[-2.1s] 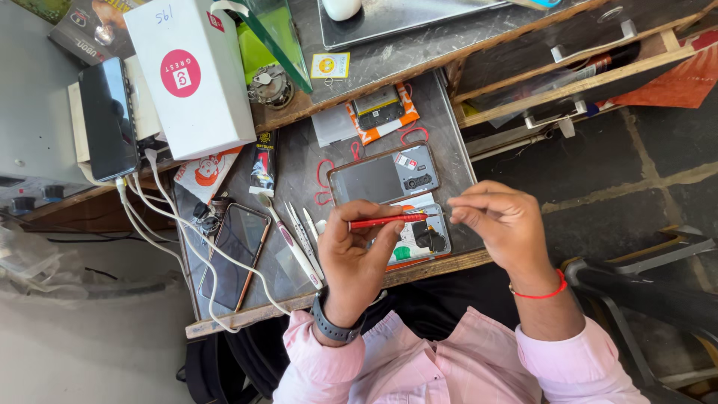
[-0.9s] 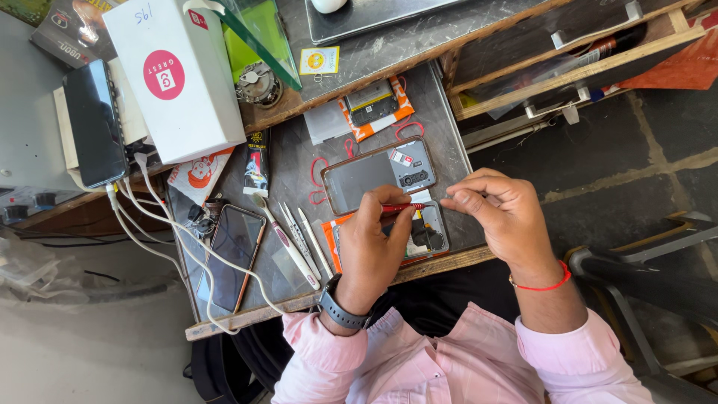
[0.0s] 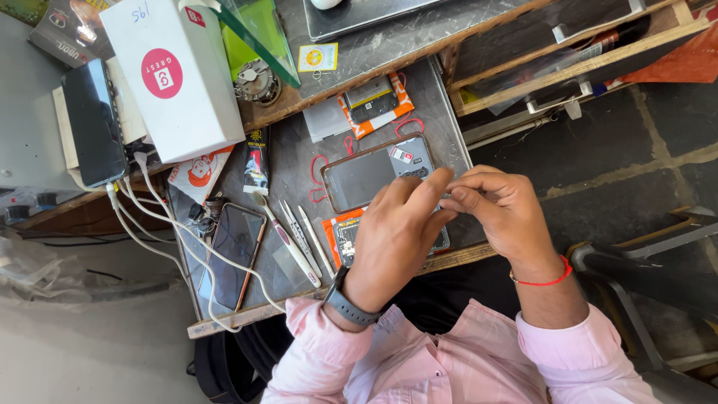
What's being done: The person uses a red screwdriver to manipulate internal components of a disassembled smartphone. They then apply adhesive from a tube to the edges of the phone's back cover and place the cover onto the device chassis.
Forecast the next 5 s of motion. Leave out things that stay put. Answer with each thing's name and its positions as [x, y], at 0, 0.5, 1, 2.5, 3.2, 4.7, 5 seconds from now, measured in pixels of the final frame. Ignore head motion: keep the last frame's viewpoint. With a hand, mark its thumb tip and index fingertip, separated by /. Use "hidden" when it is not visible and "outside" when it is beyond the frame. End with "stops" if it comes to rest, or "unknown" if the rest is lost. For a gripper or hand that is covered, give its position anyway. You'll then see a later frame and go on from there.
red screwdriver: [444, 195] [456, 190] [448, 192] [392, 219] [403, 227] [427, 235] [435, 224]
left hand: [446, 214]/[444, 176] [447, 207]/[458, 161] [438, 202]/[450, 160] [404, 224]/[372, 192] [414, 232]/[385, 206] [433, 242]/[422, 226] [439, 241]/[437, 216]
right hand: [455, 193]/[448, 192] [465, 183]/[450, 190] [464, 184]/[453, 189] [453, 211]/[451, 197] [453, 229]/[454, 214] [441, 199]/[428, 186] [442, 200]/[427, 186]

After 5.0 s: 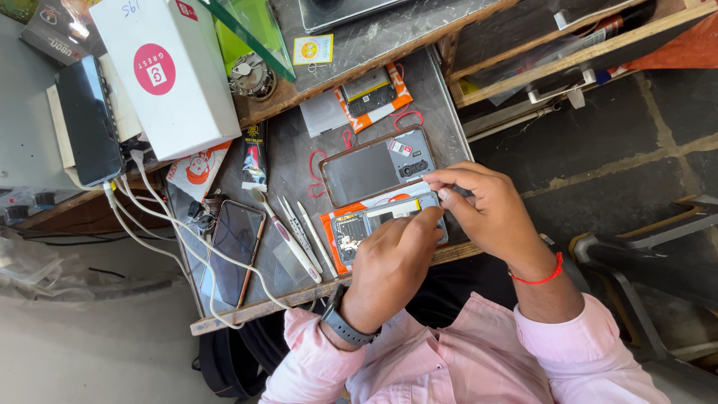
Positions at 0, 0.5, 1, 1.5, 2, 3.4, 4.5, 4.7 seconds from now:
red screwdriver: [435, 216] [449, 195] [450, 194] [451, 194] [447, 189] [349, 169] [352, 160] [356, 164]
left hand: [440, 233]/[438, 208] [430, 236]/[465, 197] [431, 240]/[463, 206] [439, 245]/[455, 213] [440, 236]/[457, 208] [357, 165]/[345, 164] [356, 157]/[347, 157] [363, 161]/[351, 161]
right hand: [443, 192]/[428, 177] [449, 190]/[432, 177] [449, 188]/[432, 176] [449, 187]/[434, 177] [450, 182]/[433, 176] [447, 195]/[429, 187] [433, 204]/[415, 183] [432, 205]/[415, 182]

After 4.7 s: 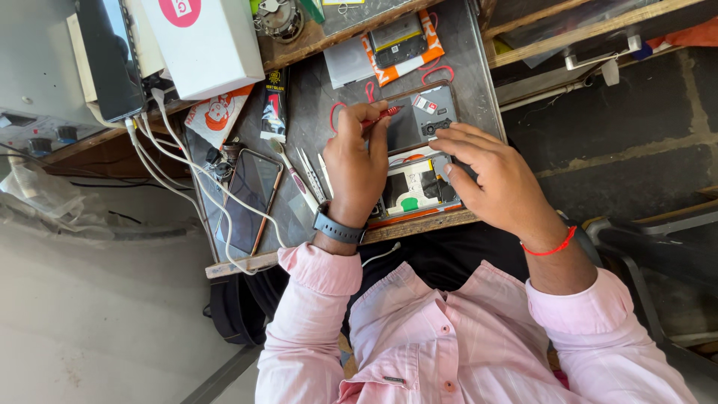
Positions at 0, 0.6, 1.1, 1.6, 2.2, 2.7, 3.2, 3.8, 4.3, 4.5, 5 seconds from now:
red screwdriver: [376, 120] [375, 120] [397, 105] [391, 124] [417, 182] [415, 190] [412, 188] [413, 183] [384, 218] [402, 219] [414, 212]
left hand: [384, 117]/[371, 116] [386, 116]/[374, 113] [397, 110]/[392, 101] [395, 126]/[383, 118] [415, 190]/[399, 185] [412, 198]/[398, 193] [408, 192]/[393, 189] [409, 182]/[395, 175] [387, 222]/[367, 218] [407, 229]/[394, 224] [417, 225]/[407, 218]
right hand: [450, 169]/[435, 144] [450, 170]/[435, 145] [449, 170]/[434, 145] [466, 153]/[464, 128] [467, 166]/[463, 154] [466, 170]/[462, 161] [465, 175]/[463, 165] [455, 182]/[456, 167] [447, 188]/[452, 184] [442, 195]/[442, 188] [443, 194]/[440, 185]

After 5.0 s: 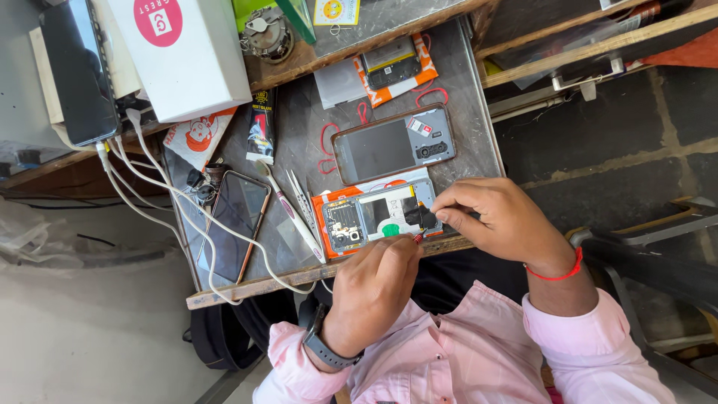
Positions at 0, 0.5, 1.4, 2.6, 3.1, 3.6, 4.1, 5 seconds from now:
red screwdriver: [416, 239] [420, 236] [422, 235] [390, 246] [393, 247] [398, 249] [385, 244] [403, 245]
left hand: [418, 252]/[410, 246] [418, 253]/[414, 243] [419, 246]/[413, 236] [388, 252]/[372, 251] [391, 255]/[375, 254] [394, 252]/[379, 255] [389, 243]/[367, 240] [408, 250]/[392, 246]
right hand: [442, 216]/[438, 207] [441, 217]/[438, 210] [441, 220]/[439, 213] [443, 232]/[437, 218] [448, 232]/[445, 224] [446, 232]/[442, 222] [441, 232]/[439, 220] [441, 215]/[439, 205]

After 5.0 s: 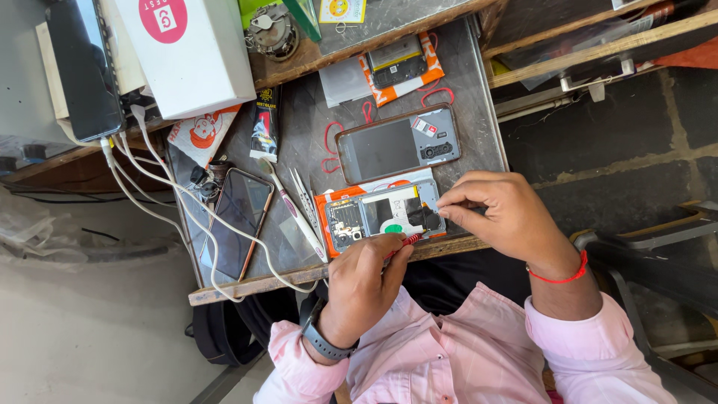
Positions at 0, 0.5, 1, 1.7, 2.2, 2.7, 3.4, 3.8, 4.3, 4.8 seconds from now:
red screwdriver: [405, 244] [408, 243] [408, 246] [409, 247] [427, 233] [434, 229] [443, 224] [439, 226] [444, 222] [444, 222]
left hand: [410, 248]/[394, 243] [411, 250]/[398, 248] [405, 256]/[398, 252] [406, 255]/[399, 253] [425, 253]/[421, 237] [419, 246]/[453, 217] [434, 263]/[474, 245] [432, 253]/[457, 227] [428, 249]/[450, 225] [428, 247]/[450, 222]
right hand: [443, 214]/[442, 203] [447, 206]/[445, 197] [451, 198]/[449, 191] [449, 199]/[447, 193] [443, 214]/[441, 204] stops

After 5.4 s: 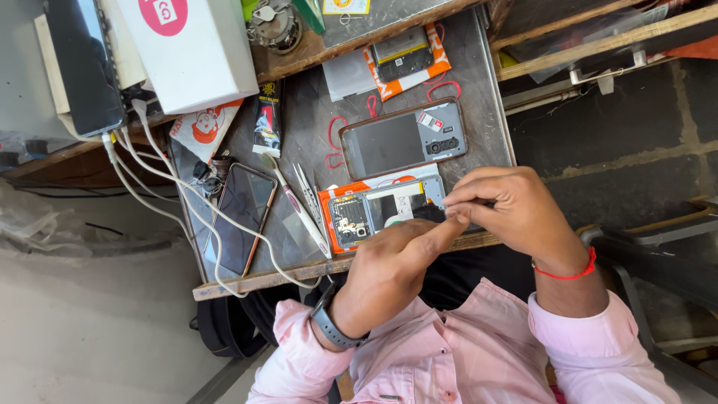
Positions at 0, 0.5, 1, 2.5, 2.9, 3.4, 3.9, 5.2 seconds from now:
red screwdriver: [458, 218] [405, 235] [415, 239] hidden hidden hidden hidden [437, 227]
left hand: [427, 248]/[457, 217] [409, 241]/[382, 224] [428, 245]/[391, 239] [446, 246]/[441, 230] [447, 247]/[440, 232] [446, 245]/[437, 230] stops
right hand: [458, 206]/[451, 199] [467, 221]/[470, 213] [467, 225]/[471, 216] [452, 194]/[444, 174] stops

